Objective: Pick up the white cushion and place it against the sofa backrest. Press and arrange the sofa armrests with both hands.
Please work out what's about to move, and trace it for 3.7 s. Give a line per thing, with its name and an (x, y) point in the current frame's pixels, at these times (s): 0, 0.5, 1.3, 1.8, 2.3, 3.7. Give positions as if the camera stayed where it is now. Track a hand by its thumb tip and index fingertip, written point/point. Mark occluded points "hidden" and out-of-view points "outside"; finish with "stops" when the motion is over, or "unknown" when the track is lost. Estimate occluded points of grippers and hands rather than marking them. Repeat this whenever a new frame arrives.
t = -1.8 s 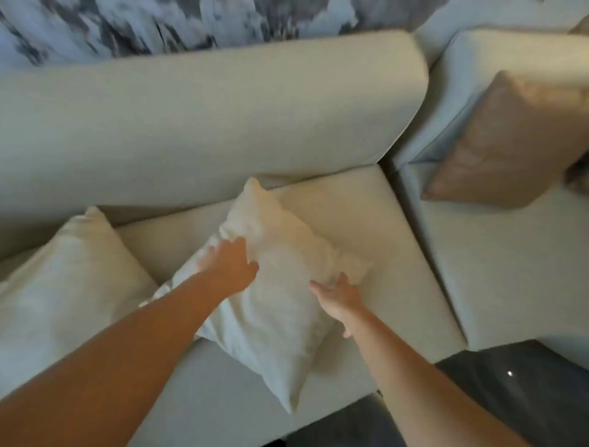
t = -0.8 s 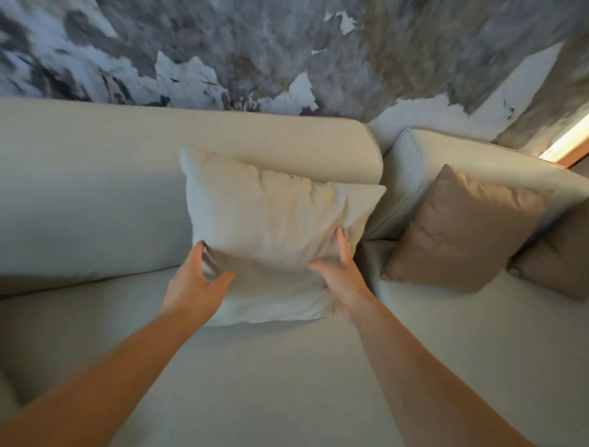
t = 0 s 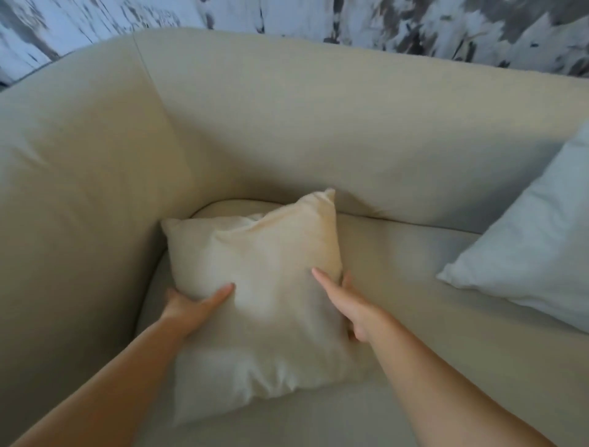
white square cushion: (262, 300) (355, 191) (386, 181) stops
left hand: (232, 286)/(179, 284) (304, 205)/(267, 173) (33, 228)/(43, 185) outside outside outside/(3, 180)
right hand: (307, 268)/(337, 272) (405, 211)/(401, 224) (160, 303)/(201, 295) unknown

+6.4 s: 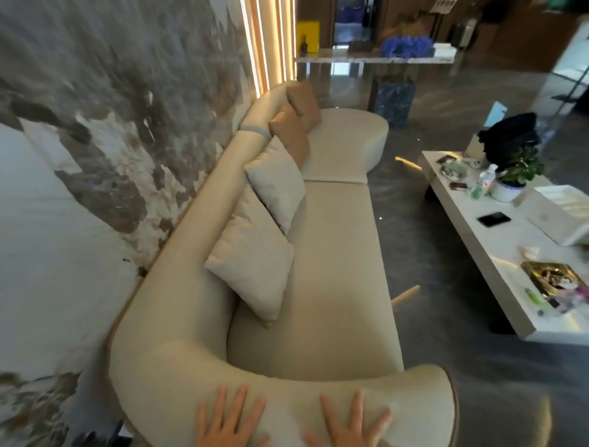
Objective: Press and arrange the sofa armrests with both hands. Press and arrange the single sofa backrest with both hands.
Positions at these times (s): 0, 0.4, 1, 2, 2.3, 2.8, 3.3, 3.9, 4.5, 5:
left hand: (288, 436)/(291, 386) outside/(268, 420) (266, 446)/(264, 414) unknown

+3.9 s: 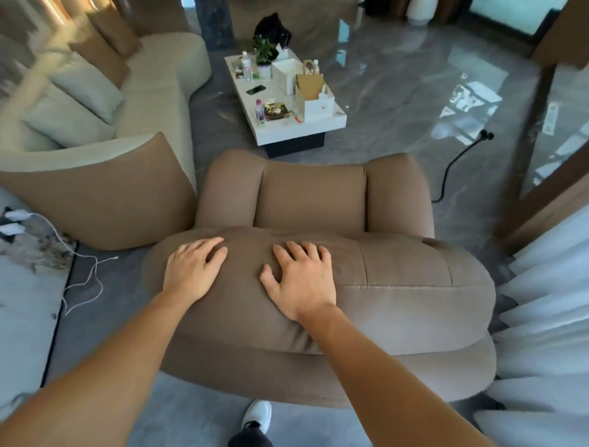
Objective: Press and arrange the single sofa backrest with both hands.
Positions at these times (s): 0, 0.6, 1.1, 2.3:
brown leather armchair: (318, 267) (412, 287) (423, 281) (401, 271)
left hand: (222, 249)/(221, 241) (386, 315)/(360, 295) (383, 302)/(359, 285) (341, 298)/(303, 277)
right hand: (267, 267)/(278, 253) (439, 302)/(437, 271) (432, 292)/(433, 262) (411, 301)/(400, 264)

